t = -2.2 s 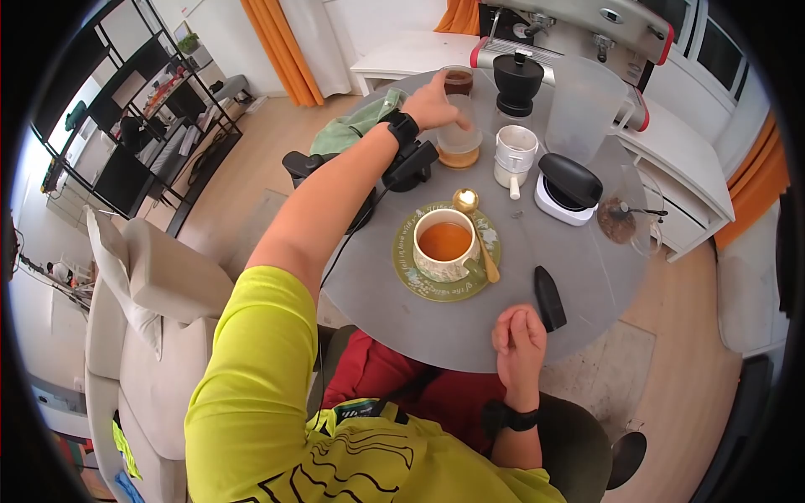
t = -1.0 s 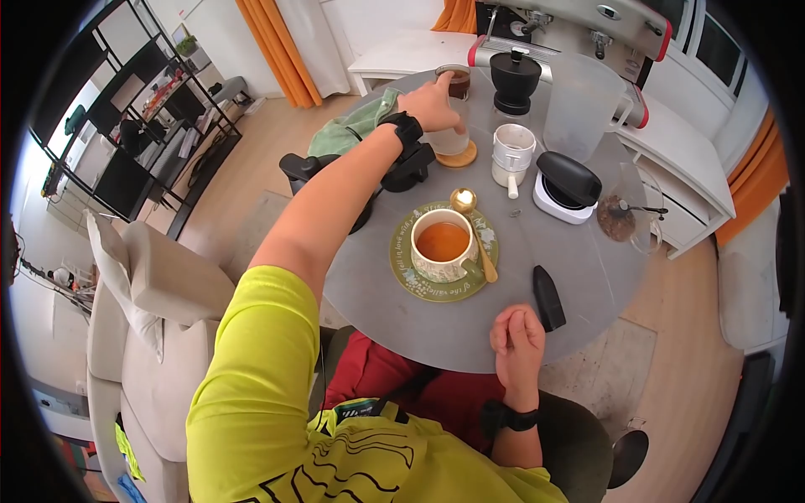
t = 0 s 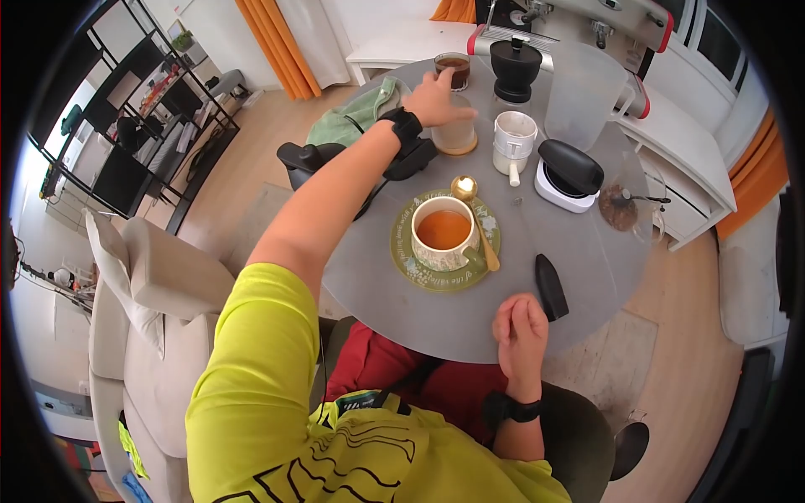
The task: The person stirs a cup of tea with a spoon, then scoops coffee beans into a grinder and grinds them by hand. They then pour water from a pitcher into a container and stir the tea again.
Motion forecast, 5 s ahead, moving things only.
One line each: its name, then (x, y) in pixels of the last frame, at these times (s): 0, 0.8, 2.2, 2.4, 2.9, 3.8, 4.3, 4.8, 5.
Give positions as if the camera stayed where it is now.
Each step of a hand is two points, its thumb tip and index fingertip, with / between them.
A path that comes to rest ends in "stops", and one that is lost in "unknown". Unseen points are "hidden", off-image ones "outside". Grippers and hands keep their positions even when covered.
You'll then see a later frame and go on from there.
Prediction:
gold spoon: (478, 224) (478, 224) (478, 224) (478, 224) (478, 224) (469, 229) (468, 232) (471, 198) (420, 201)
green saucer with lettering: (445, 243) (445, 243) (439, 260) stops
left hand: (471, 119)/(450, 72) (390, 238)/(392, 216) (393, 251)/(399, 232) (393, 234)/(398, 207) (477, 303)/(480, 300) (479, 295)/(475, 294) (489, 306)/(481, 305) (462, 208)/(471, 203) (368, 192)/(363, 192)
right hand: (522, 299)/(504, 310) (524, 298)/(505, 305) (540, 282)/(520, 288) (540, 284)/(520, 289) stops

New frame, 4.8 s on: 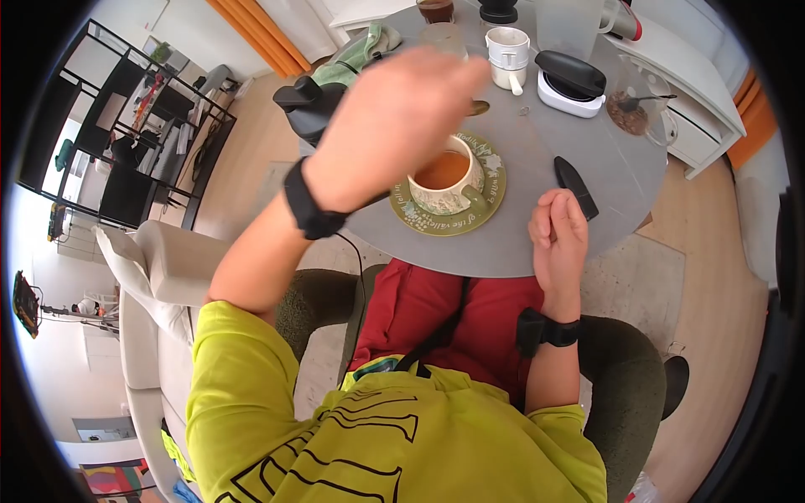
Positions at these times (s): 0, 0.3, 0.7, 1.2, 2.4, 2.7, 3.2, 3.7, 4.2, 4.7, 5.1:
gold spoon: (470, 108) (409, 120) (383, 162) (324, 166) (328, 179) (333, 177) (311, 177) (367, 184) (359, 188) (324, 185) (344, 201)
patterned teacup: (444, 179) (444, 179) (444, 179) (444, 179) (438, 181) (425, 190) (418, 191) stops
green saucer with lettering: (448, 187) (448, 187) (448, 187) (448, 187) (441, 191) (428, 197) (420, 200) stops
left hand: (457, 98)/(464, 89) (355, 100)/(351, 103) (358, 149)/(364, 142) (368, 164)/(378, 157) (351, 157)/(362, 146) (350, 155)/(360, 146) (328, 164)/(333, 152) (345, 168)/(350, 157) (344, 170)/(348, 159) (322, 165)/(323, 153) (334, 175)/(338, 165)
right hand: (563, 195)/(543, 203) (561, 194)/(542, 202) (564, 195)/(543, 202) (563, 194)/(542, 199) (492, 194)/(499, 177) (477, 198)/(481, 180) (475, 194)/(481, 177) (510, 182)/(498, 180) (532, 182)/(512, 182) (543, 181)/(523, 181) (549, 181)/(531, 180)

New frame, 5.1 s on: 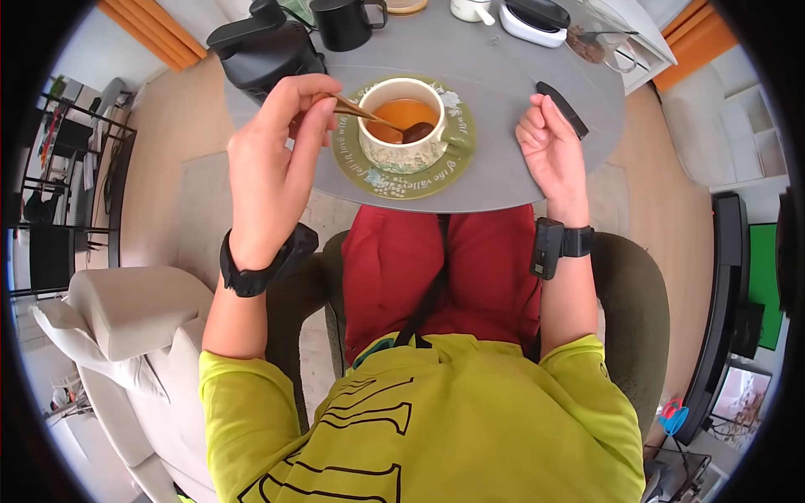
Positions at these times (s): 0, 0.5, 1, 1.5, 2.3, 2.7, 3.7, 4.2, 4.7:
gold spoon: (377, 121) (357, 113) (343, 98) (361, 117) (354, 123) (331, 111) (350, 109) (348, 124) (335, 102)
left hand: (325, 104)/(330, 88) (302, 101)/(307, 85) (305, 98)/(307, 82) (312, 106)/(320, 93) (315, 113)/(318, 99) (301, 116)/(308, 97) (315, 119)/(320, 100) (310, 119)/(316, 100) (307, 116)/(310, 101)

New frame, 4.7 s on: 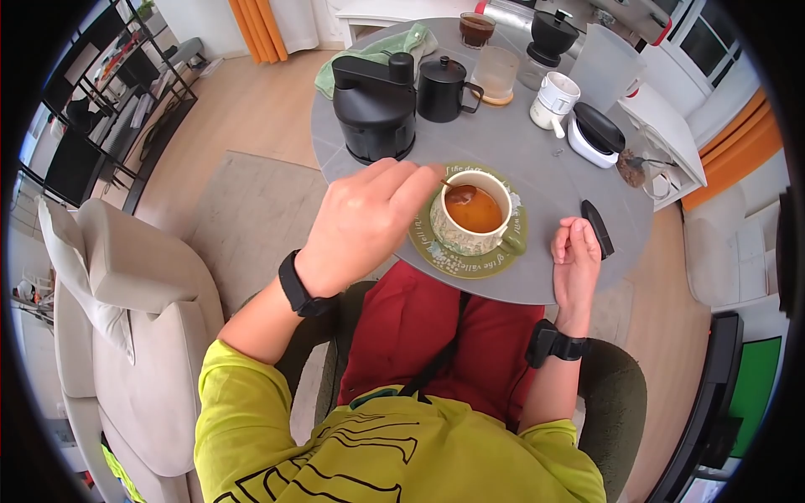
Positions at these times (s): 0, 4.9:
gold spoon: (448, 185) (459, 207)

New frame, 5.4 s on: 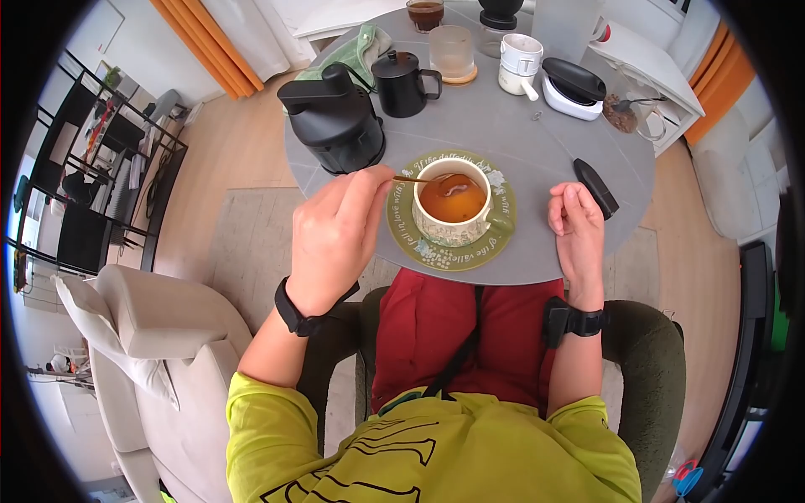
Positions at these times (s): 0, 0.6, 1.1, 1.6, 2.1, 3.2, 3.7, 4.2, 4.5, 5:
gold spoon: (423, 181) (420, 199) (395, 208) (418, 211) (403, 187) (409, 195) (426, 187) (419, 210) (437, 198) (422, 201)
left hand: (380, 186)/(383, 176) (378, 191)/(379, 181) (382, 202)/(377, 187) (408, 219)/(418, 197) (380, 191)/(388, 179) (379, 191)/(389, 182) (391, 196)/(402, 185) (381, 193)/(397, 193) (391, 195)/(407, 189) (374, 186)/(389, 185)

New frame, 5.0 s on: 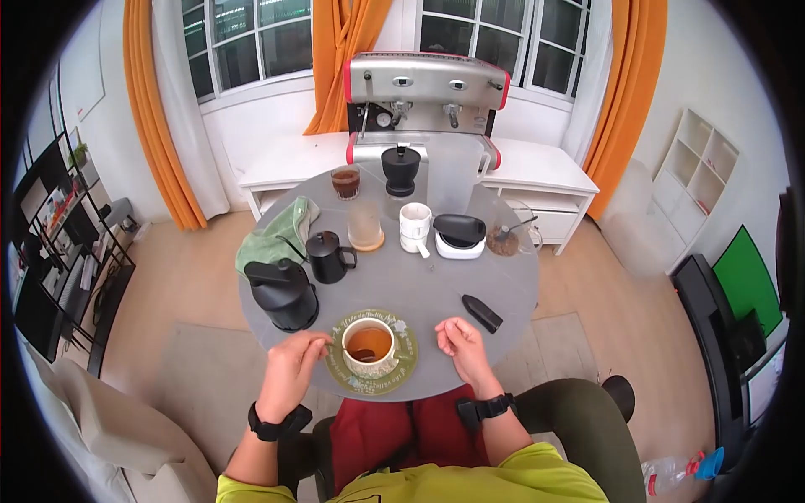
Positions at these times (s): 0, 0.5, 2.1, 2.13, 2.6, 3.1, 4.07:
gold spoon: (348, 350) (353, 329) (343, 334) (343, 335) (357, 342) (343, 328) (338, 332)

